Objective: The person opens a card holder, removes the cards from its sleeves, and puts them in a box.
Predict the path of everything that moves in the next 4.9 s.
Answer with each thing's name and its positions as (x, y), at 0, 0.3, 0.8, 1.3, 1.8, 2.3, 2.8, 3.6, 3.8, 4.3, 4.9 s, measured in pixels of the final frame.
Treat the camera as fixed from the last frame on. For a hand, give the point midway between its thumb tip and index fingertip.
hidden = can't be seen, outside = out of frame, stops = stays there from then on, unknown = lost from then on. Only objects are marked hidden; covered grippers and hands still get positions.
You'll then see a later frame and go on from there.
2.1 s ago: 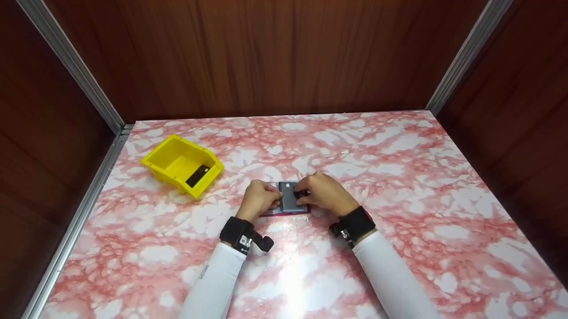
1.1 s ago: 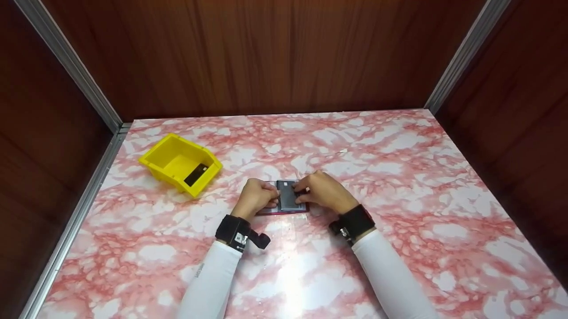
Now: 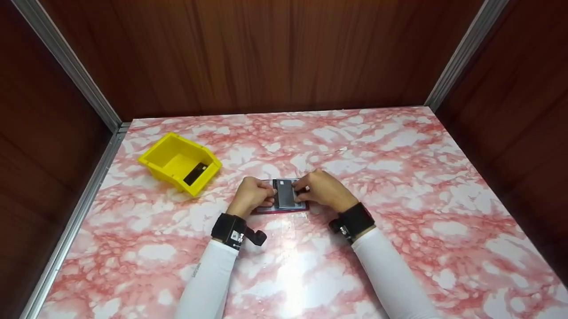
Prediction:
black chip card: (284, 193) (283, 194) (282, 193) (282, 193) (282, 193) (283, 193) (283, 193) (281, 192) (280, 192) (276, 191) (272, 189)

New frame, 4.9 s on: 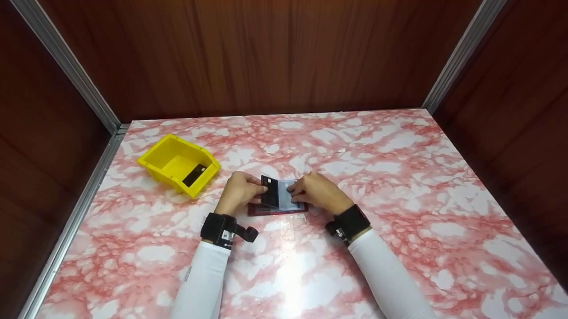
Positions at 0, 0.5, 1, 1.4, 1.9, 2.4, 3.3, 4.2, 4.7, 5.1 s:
black chip card: (271, 191) (267, 187) (261, 179) (244, 173) (189, 156) (191, 159) (196, 167) (191, 173) stops
left hand: (268, 185) (266, 182) (260, 172) (244, 163) (188, 148) (191, 153) (192, 163) (190, 146) (228, 156) (263, 185)

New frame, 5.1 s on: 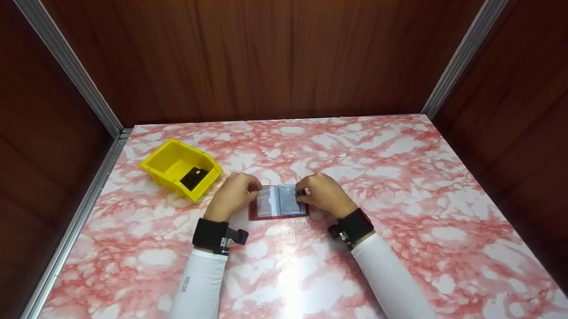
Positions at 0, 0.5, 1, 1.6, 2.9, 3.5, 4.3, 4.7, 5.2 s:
left hand: (265, 189) (268, 198) (269, 198) (268, 197) (261, 194) (261, 194) (256, 189) (266, 187) (278, 190)
right hand: (301, 195) (300, 198) (296, 199) (292, 202) (299, 194) (278, 192) (271, 203) (303, 180) (302, 194)

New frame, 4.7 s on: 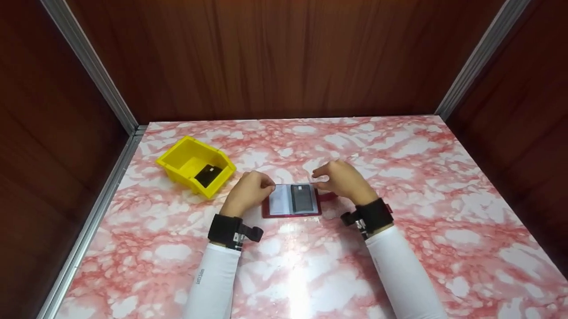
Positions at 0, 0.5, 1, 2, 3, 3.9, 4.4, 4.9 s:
left hand: (280, 185) (292, 189) stops
right hand: (316, 179) (315, 193) (313, 197) stops

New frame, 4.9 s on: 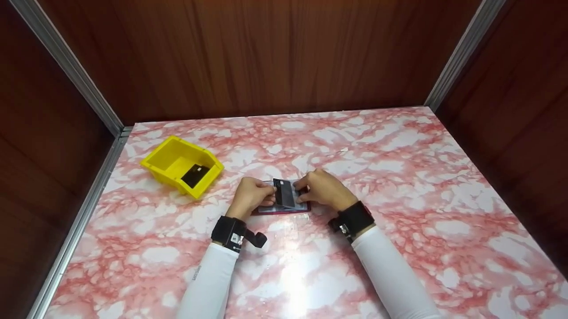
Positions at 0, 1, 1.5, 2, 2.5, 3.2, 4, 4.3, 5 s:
black chip card: (284, 193) (284, 193) (285, 193) (285, 193) (280, 192) (275, 189) (270, 186) (254, 178) (216, 163)
left hand: (279, 187) (285, 189) (284, 190) (284, 190) (279, 189) (274, 187) (268, 183) (253, 174) (214, 159)

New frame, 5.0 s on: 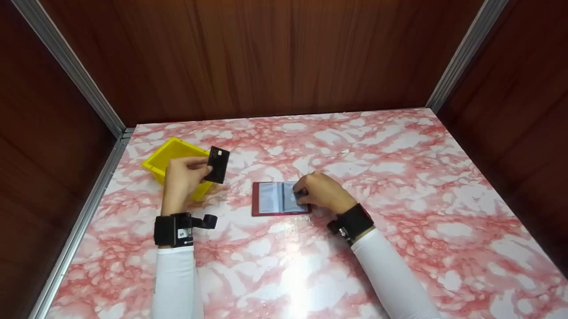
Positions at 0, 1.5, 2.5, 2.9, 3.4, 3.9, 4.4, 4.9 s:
black chip card: (217, 165) (195, 162) (199, 169) (196, 171) (187, 174) stops
left hand: (215, 161) (191, 160) (191, 167) (185, 162) (230, 157) (265, 189) (268, 196) (267, 195)

